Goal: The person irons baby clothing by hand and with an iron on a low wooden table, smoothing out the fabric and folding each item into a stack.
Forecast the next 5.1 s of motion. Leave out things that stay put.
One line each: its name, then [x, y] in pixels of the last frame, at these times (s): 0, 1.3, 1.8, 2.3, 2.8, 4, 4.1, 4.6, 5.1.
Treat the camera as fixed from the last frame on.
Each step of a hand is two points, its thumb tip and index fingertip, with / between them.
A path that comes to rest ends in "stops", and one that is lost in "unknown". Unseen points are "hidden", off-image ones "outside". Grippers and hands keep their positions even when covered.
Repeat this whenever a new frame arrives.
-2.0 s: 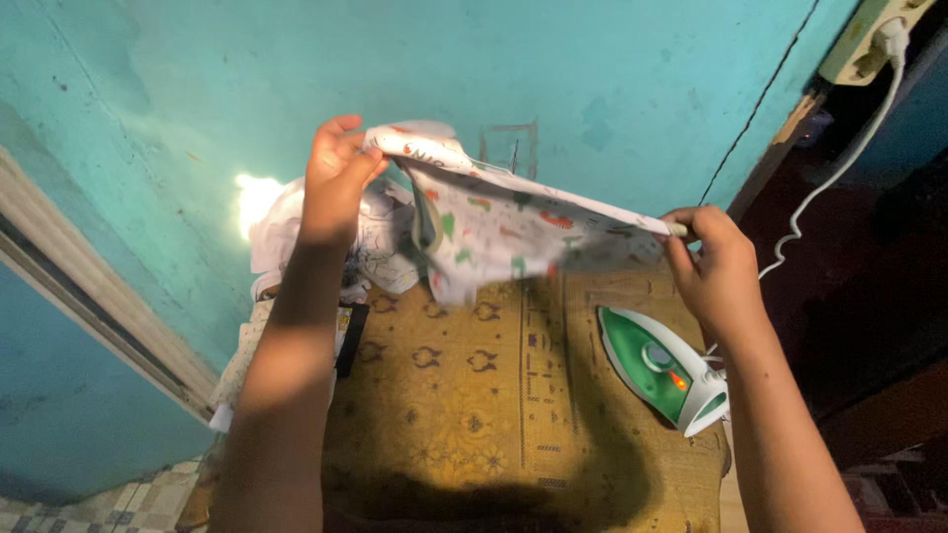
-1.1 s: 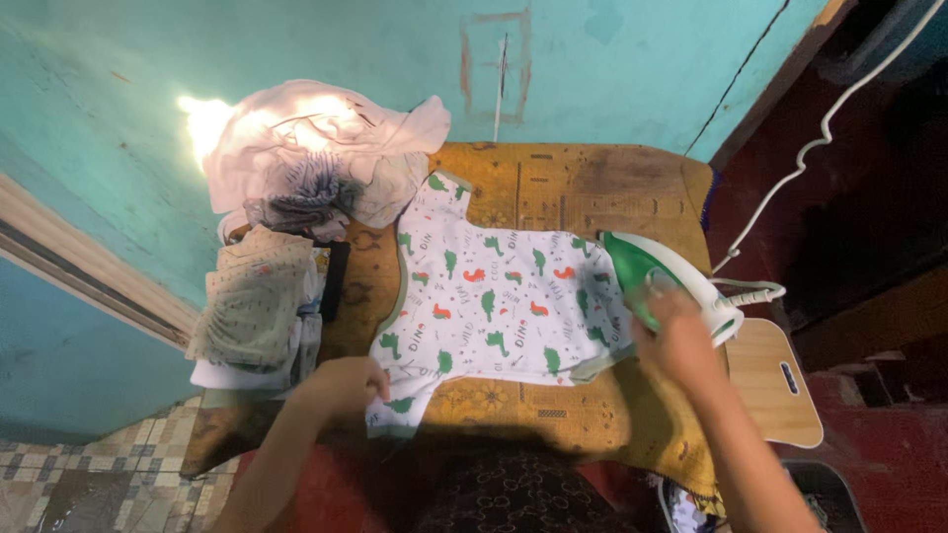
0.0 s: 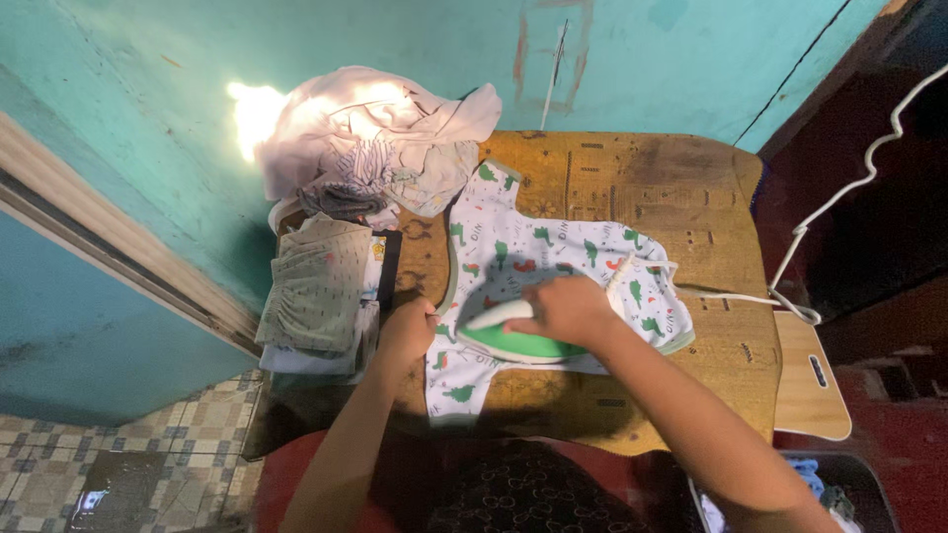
white dinosaur-print baby onesie: [541, 281] [544, 311] [531, 318] [551, 300] [546, 298] [552, 290] [551, 297] [547, 302] [543, 303]
green and white iron: [530, 329] [531, 231] [556, 280] [653, 281] [701, 303] [746, 285] stops
left hand: [436, 317]/[430, 313] [461, 235]/[450, 224] [455, 235]/[443, 218] [508, 256]/[484, 224] [500, 257]/[477, 228] [411, 391]/[426, 371] [408, 403]/[423, 384] [447, 260]/[436, 257] [434, 301]/[422, 294]
right hand: [506, 336]/[530, 307] [503, 218]/[538, 214] [533, 274]/[567, 263] [639, 252]/[675, 261] [689, 268]/[727, 284] [655, 362]/[649, 346] [660, 373]/[652, 355] [664, 325]/[657, 312] [665, 333]/[671, 313]

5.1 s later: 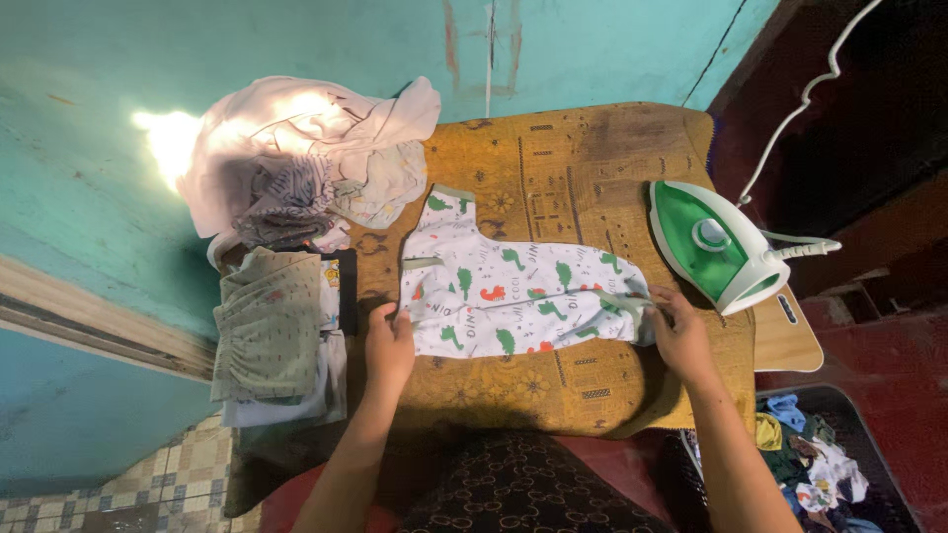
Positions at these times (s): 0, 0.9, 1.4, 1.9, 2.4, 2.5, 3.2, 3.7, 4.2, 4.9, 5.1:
white dinosaur-print baby onesie: [518, 296] [528, 318] [530, 318] [536, 327] [538, 328] [533, 328] [531, 325] [530, 325] [533, 324] [536, 315] [536, 315]
green and white iron: [715, 246] [715, 246] [715, 246] [715, 246] [715, 246] [715, 246] [715, 246] [715, 246] [715, 246] [451, 351] [451, 351]
left hand: [405, 313]/[392, 307] [401, 319]/[396, 319] [411, 320]/[402, 313] [430, 306]/[420, 280] [443, 292]/[425, 267] [439, 289]/[431, 261] [415, 330]/[405, 337] [455, 350]/[446, 331] [464, 376]/[437, 311] [425, 410]/[414, 411] [406, 401]/[397, 402]
right hand: [646, 308]/[649, 286] [664, 354]/[666, 355] [661, 389]/[675, 367] [585, 360]/[593, 346] [457, 366]/[441, 352] [447, 343]/[427, 348] [451, 341]/[442, 340] [551, 356]/[542, 353] [698, 230]/[714, 191] [424, 351]/[424, 316] [432, 354]/[434, 321]

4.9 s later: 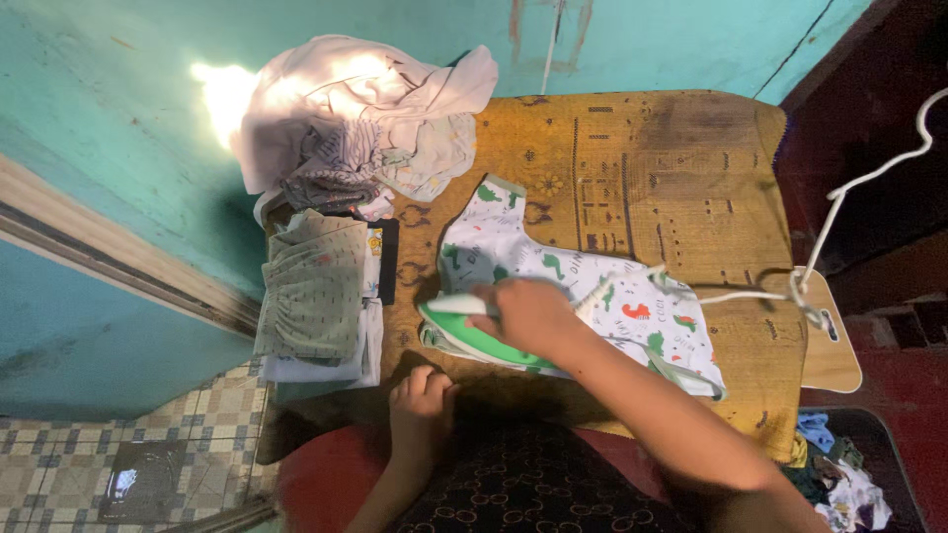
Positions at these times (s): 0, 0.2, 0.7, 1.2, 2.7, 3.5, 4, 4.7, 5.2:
white dinosaur-print baby onesie: [581, 303] [581, 303] [559, 317] [565, 313] [559, 342] [583, 338] [578, 338] [554, 341] [541, 341]
green and white iron: [496, 329] [495, 329] [549, 271] [674, 244] [735, 222] [735, 222] [735, 222] [574, 297] [588, 337]
left hand: [457, 386]/[446, 385] [440, 375]/[431, 374] [464, 237]/[445, 224] [461, 239]/[448, 218] [474, 315]/[458, 275] [445, 319]/[436, 302] [436, 322]/[428, 312] [413, 292]/[407, 285] [471, 297]/[469, 288]
right hand: [467, 326]/[468, 292] [474, 331]/[476, 298] [530, 268]/[533, 237] [664, 239]/[668, 209] [619, 379]/[651, 326] [487, 312]/[502, 289] [653, 218]/[681, 172] [562, 286]/[576, 275] [554, 338]/[570, 308]

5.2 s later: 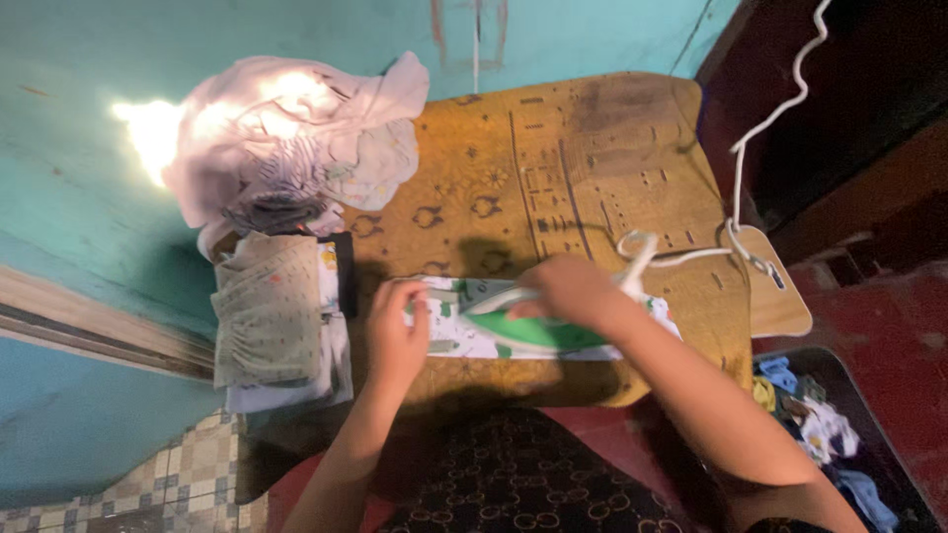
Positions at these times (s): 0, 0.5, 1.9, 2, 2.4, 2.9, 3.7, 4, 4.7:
white dinosaur-print baby onesie: [496, 329] [521, 316] [495, 319] [495, 321] [490, 322] [484, 320] [477, 320] [483, 316] [552, 307]
green and white iron: [542, 318] [623, 254] [691, 218] [691, 218] [691, 218] [656, 220] [590, 318] [674, 253] [698, 253]
left hand: [423, 296]/[421, 288] [465, 313]/[443, 281] [554, 335]/[546, 325] [540, 334]/[526, 325] [527, 324]/[501, 294] [557, 337]/[521, 294] [419, 317]/[370, 304] [418, 323]/[372, 321] [554, 341]/[543, 301]
right hand: [510, 324]/[523, 293] [601, 252]/[612, 225] [600, 346]/[588, 314] [597, 357]/[584, 321] [599, 381]/[576, 312] [653, 215]/[670, 187] [563, 307]/[552, 275] [642, 234]/[650, 202] [568, 303]/[558, 286]

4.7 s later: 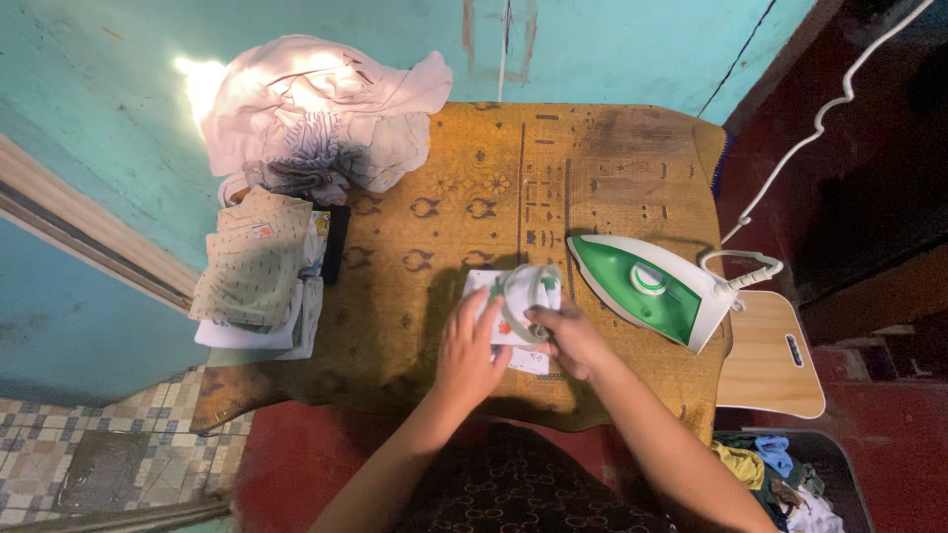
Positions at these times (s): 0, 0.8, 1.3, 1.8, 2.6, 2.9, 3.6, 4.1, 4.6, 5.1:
white dinosaur-print baby onesie: [512, 314] [495, 316] [499, 323] [509, 324] [481, 305] [491, 332] [515, 341] [432, 329] [313, 248] [273, 243]
green and white iron: [652, 287] [652, 287] [652, 287] [652, 287] [509, 334] [570, 319] [645, 258] stops
folded beige patterned baby shorts: [253, 259] [253, 259] [253, 259] [253, 259] [253, 259] [253, 259] [253, 259] [253, 259] [253, 259] [273, 258]
left hand: [504, 345]/[498, 304] [462, 298]/[467, 282] [489, 281]/[484, 261] [468, 317]/[447, 297] [442, 347]/[441, 353] [448, 348]/[447, 355] [508, 363]/[504, 343] [380, 339]/[387, 319] [251, 236]/[256, 240] [185, 250]/[247, 239]
right hand: [529, 313]/[527, 297] [518, 339]/[530, 295] [517, 359]/[505, 323] [576, 306]/[585, 266] [493, 335]/[488, 298] [562, 304]/[564, 275] [548, 340]/[522, 340] [443, 293]/[450, 266] [303, 198]/[316, 200] [248, 222]/[272, 197]

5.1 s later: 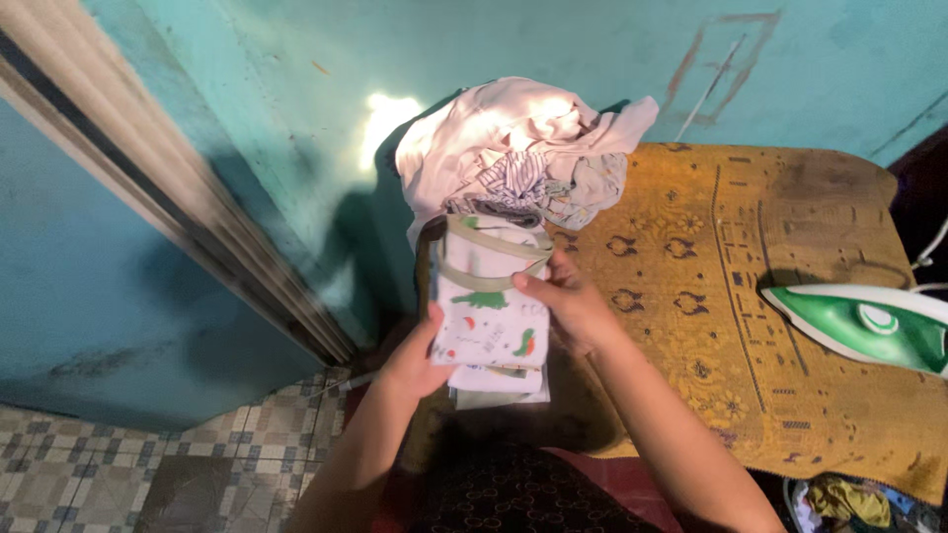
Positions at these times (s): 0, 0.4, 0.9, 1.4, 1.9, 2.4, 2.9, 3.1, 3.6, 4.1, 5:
white dinosaur-print baby onesie: [492, 296] [414, 332] [379, 337] [446, 327] [492, 297] [496, 273] [503, 281] [505, 273] [498, 270] stops
folded beige patterned baby shorts: [505, 317] [502, 312] [509, 298] [621, 334] [621, 334] [621, 334] [621, 334] [621, 334] [602, 339] [606, 314] [582, 304]
left hand: [434, 306]/[480, 293] [385, 339]/[418, 320] [342, 344]/[370, 318] [412, 330]/[445, 308] [462, 304]/[461, 279] [475, 268]/[456, 260] [482, 271]/[490, 239] [478, 270]/[487, 241] [465, 287]/[455, 260] [439, 326]/[433, 303] [450, 330]/[446, 307]
right hand: [517, 282]/[515, 253] [525, 324]/[544, 309] [545, 289]/[524, 284] [625, 345]/[641, 333] [531, 310]/[527, 293] [531, 267]/[551, 231] [503, 274]/[499, 242] [534, 289]/[536, 252] [606, 347]/[646, 323] [622, 307]/[615, 293] [596, 304]/[619, 272]

